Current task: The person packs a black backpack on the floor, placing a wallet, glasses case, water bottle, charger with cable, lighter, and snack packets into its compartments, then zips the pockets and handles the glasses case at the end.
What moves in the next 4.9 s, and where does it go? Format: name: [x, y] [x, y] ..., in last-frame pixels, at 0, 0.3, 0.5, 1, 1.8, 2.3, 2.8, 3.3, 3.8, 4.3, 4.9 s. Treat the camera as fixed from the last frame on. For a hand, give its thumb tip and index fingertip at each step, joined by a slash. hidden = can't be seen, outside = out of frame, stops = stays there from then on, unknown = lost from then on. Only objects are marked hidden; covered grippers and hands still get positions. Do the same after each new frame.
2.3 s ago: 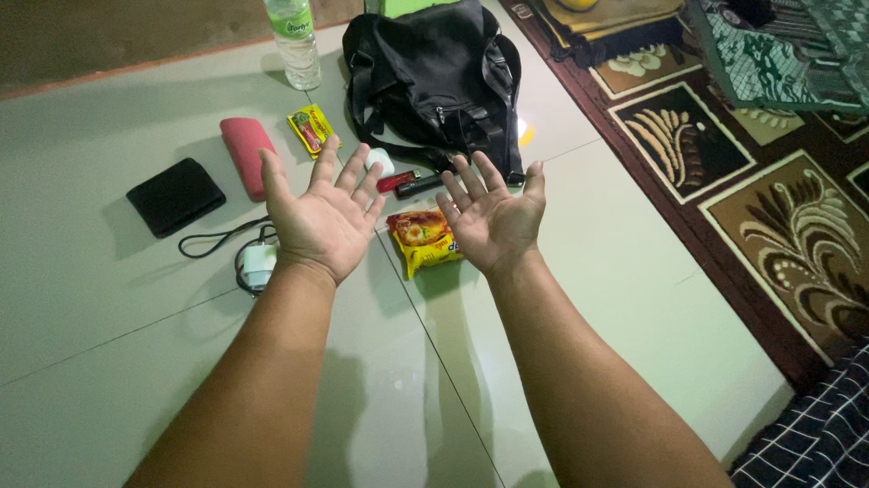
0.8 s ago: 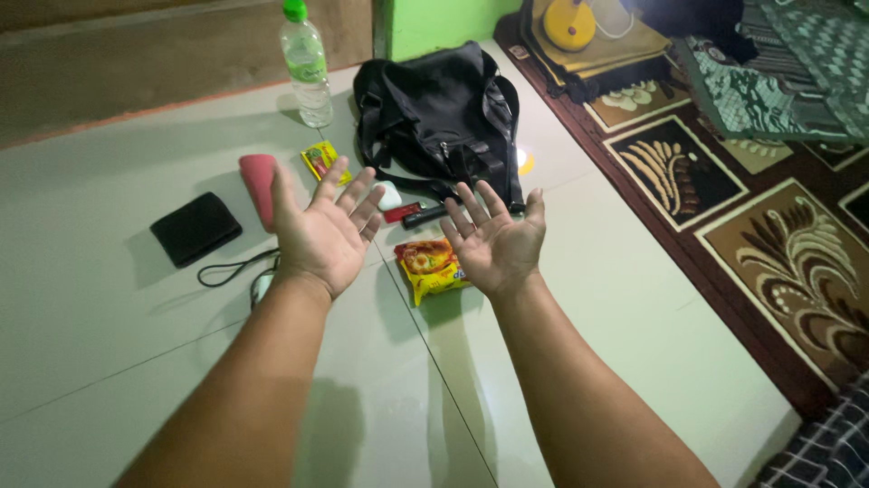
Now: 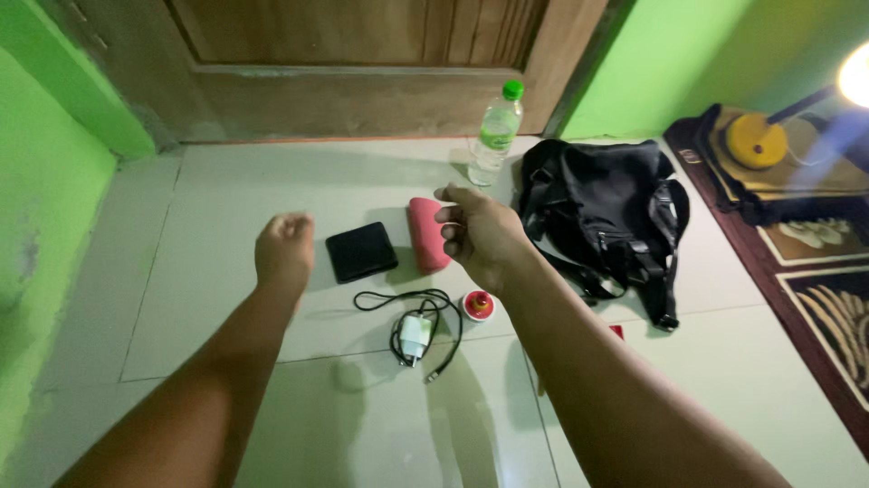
black wallet: [361, 252] [361, 252] [363, 255] [365, 226] [569, 168] [621, 167] [650, 257] [636, 187] [673, 199] [662, 211] [677, 264]
left hand: [309, 220]/[311, 224] [345, 267]/[324, 266] [347, 270]/[333, 261] [341, 260]/[326, 209] [507, 189]/[505, 139] [525, 187]/[526, 173] [644, 314]/[616, 172] [625, 160]/[576, 166] [567, 181]/[572, 189] [517, 148]/[582, 176] [618, 248]/[607, 226]
right hand: [456, 192]/[443, 200] [388, 243]/[388, 239] [380, 258]/[389, 244] [394, 231]/[388, 218] [640, 164]/[601, 146] [729, 188]/[714, 178] [754, 178]/[716, 190] [683, 256]/[678, 243] [808, 220]/[764, 211] [762, 247]/[722, 232] [714, 258]/[683, 244]

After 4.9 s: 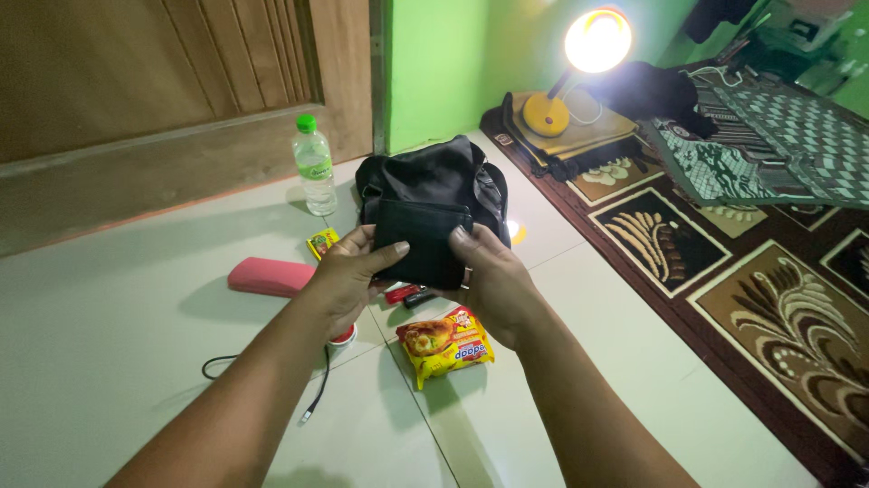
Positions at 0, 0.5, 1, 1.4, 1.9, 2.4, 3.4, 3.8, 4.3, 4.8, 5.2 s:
black wallet: [421, 244] [500, 283] [550, 336] [523, 336] stops
pink glasses case: [273, 278] [273, 278] [273, 278] [273, 278] [273, 278] [250, 278] [368, 211] [387, 213] [379, 222] [389, 238] [406, 242]
left hand: [403, 244]/[398, 227] [444, 260]/[442, 266] [396, 277]/[403, 284] [269, 259]/[277, 259] [247, 293]/[257, 293] [230, 318]/[241, 319] [367, 221]/[395, 219] [385, 231]/[394, 215] [391, 242]/[397, 221] [403, 270]/[406, 246] [364, 238]/[403, 237]
right hand: [457, 229]/[443, 225] [528, 287]/[519, 290] [577, 358]/[588, 371] [431, 273]/[437, 264] [300, 286]/[312, 263] [297, 299]/[306, 268] [407, 248]/[414, 209] [420, 247]/[425, 203] [424, 244]/[420, 198] [426, 226]/[427, 206] [445, 188]/[436, 195]

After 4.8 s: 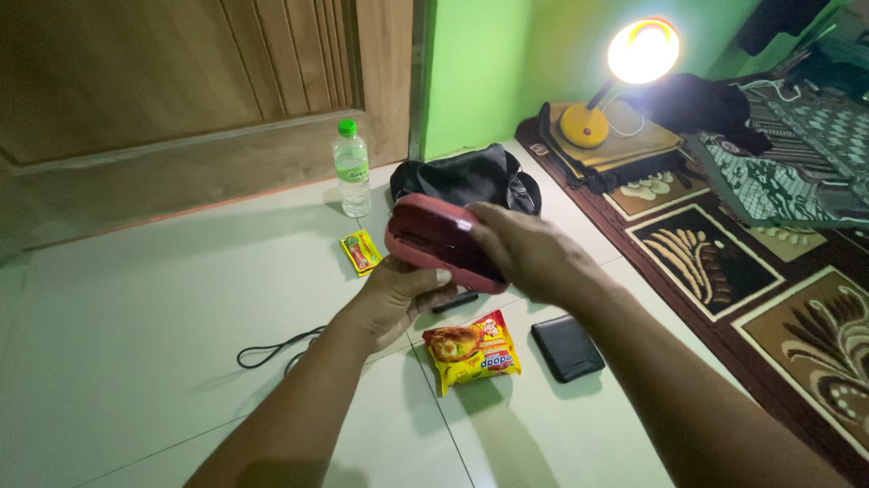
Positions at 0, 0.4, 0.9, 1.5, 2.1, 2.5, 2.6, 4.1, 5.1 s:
pink glasses case: [443, 244] [462, 250] [447, 250] [423, 243] [422, 248] [441, 251] [443, 253] [441, 298] [447, 288]
thin-framed eyeglasses: hidden [458, 278] [427, 276] [462, 241] [444, 229] [440, 253] [438, 260] hidden hidden
left hand: [445, 276]/[448, 253] [411, 243]/[447, 243] [383, 232]/[435, 244] [370, 231]/[417, 239] [377, 235]/[409, 234] [392, 241]/[422, 240] [397, 242]/[431, 241] [417, 266]/[427, 267] [440, 280]/[443, 292]
right hand: [472, 234]/[473, 214] [492, 197]/[481, 204] [452, 290]/[447, 278] [479, 224]/[447, 209] [445, 246]/[437, 227] [450, 268]/[459, 245] [456, 270]/[462, 250] [464, 292]/[469, 271] [469, 290]/[466, 291]

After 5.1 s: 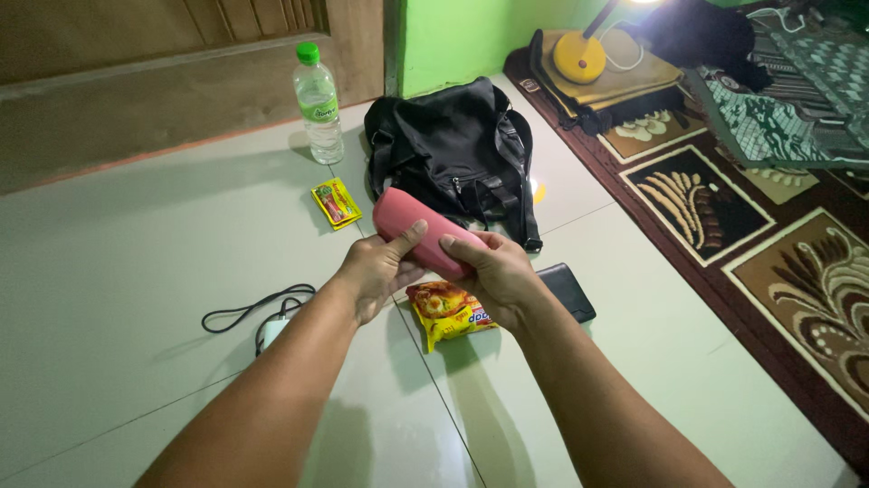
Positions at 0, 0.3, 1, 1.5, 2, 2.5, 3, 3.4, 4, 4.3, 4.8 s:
pink glasses case: [428, 235] [434, 232] [505, 241] [587, 268] [592, 256] stops
water bottle with green cap: [318, 106] [318, 106] [318, 106] [318, 106] [318, 106] [318, 106] [318, 106] [312, 125] [334, 152] [382, 201] [434, 144]
left hand: [420, 225]/[424, 238] [422, 230]/[429, 241] [456, 243]/[454, 255] [469, 251]/[472, 262] [464, 247]/[466, 249] [276, 219]/[283, 224] [262, 268]/[265, 262] [259, 232]/[251, 209] [290, 179]/[300, 164] [387, 207]/[414, 203] [438, 94]/[472, 113]
right hand: [451, 236]/[448, 237] [468, 229]/[454, 237] [525, 247]/[518, 252] [602, 268]/[603, 275] [565, 236]/[574, 236] [320, 130]/[340, 90] [290, 80]/[307, 29] [299, 95]/[309, 72] [345, 23]/[355, 25] [446, 62]/[419, 93] [500, 216]/[460, 209]

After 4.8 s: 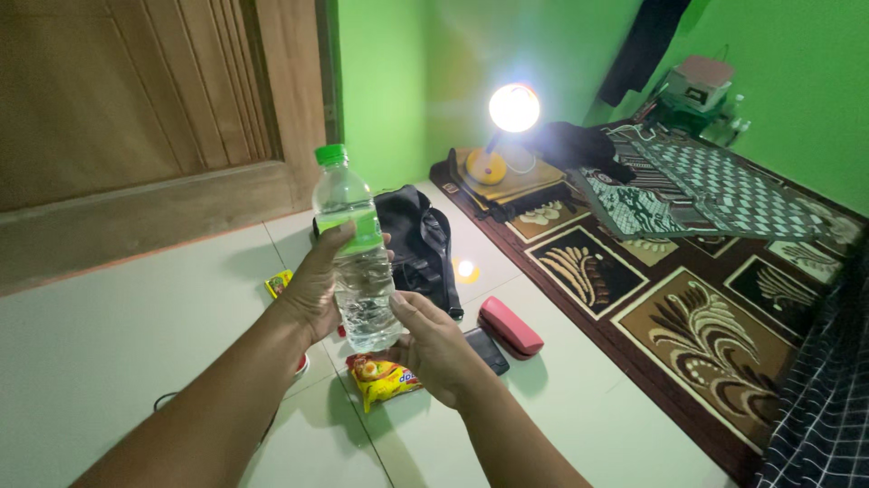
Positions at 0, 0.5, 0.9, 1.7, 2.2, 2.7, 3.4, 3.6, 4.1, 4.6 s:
water bottle with green cap: [354, 251] [372, 229] [397, 255] [522, 301] [548, 325] [529, 316] [535, 323] stops
black backpack: [411, 244] [411, 244] [411, 244] [411, 244] [411, 244] [411, 244] [411, 244] [382, 247] [386, 226] [418, 274]
left hand: [344, 222]/[379, 229] [389, 253]/[387, 237] [412, 276]/[412, 255] [457, 324]/[458, 319] [412, 327]/[415, 324] [424, 318]/[424, 313] [346, 328]/[351, 316] [336, 328]/[339, 321] [358, 266]/[354, 284] [390, 291]/[375, 263]
right hand: [399, 297]/[374, 296] [370, 285]/[366, 283] [408, 301]/[405, 290] [504, 324]/[520, 305] [544, 344]/[575, 321] [519, 339]/[550, 322] [436, 317]/[452, 317] [435, 296]/[435, 302] [460, 220]/[450, 212] [484, 344]/[473, 358]

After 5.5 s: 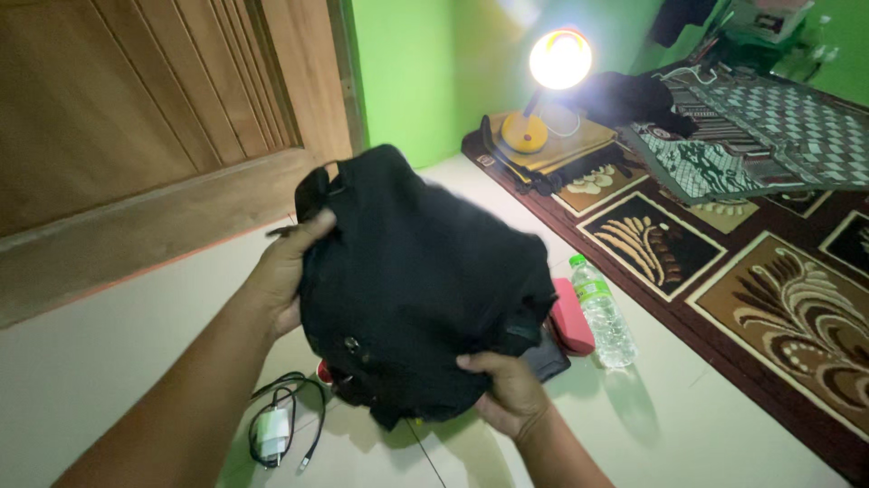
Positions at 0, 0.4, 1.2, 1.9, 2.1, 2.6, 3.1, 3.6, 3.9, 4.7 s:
black backpack: [421, 285] [395, 257] [395, 323] [485, 256] [494, 280] [469, 280] [479, 232] [471, 219] [463, 244] [468, 246]
yellow instant noodle packet: [442, 375] [442, 375] [442, 375] [442, 375] [442, 375] [442, 375] [442, 375] [388, 386] [390, 401] [390, 401]
left hand: [329, 216]/[354, 215] [364, 197]/[325, 152] [393, 165]/[345, 100] [511, 244]/[542, 210] [511, 312]/[536, 279] [455, 319]/[471, 302] [436, 187]/[441, 190] [458, 189]/[466, 169] [459, 309]/[468, 281] [414, 310]/[402, 294]
right hand: [464, 359]/[440, 330] [442, 324]/[487, 271] [455, 284]/[422, 286] [513, 271]/[488, 252] [526, 309]/[507, 288] [506, 301]/[548, 276] [531, 305]/[527, 307] [407, 373]/[414, 346] [450, 365]/[453, 356] [493, 277]/[496, 270]

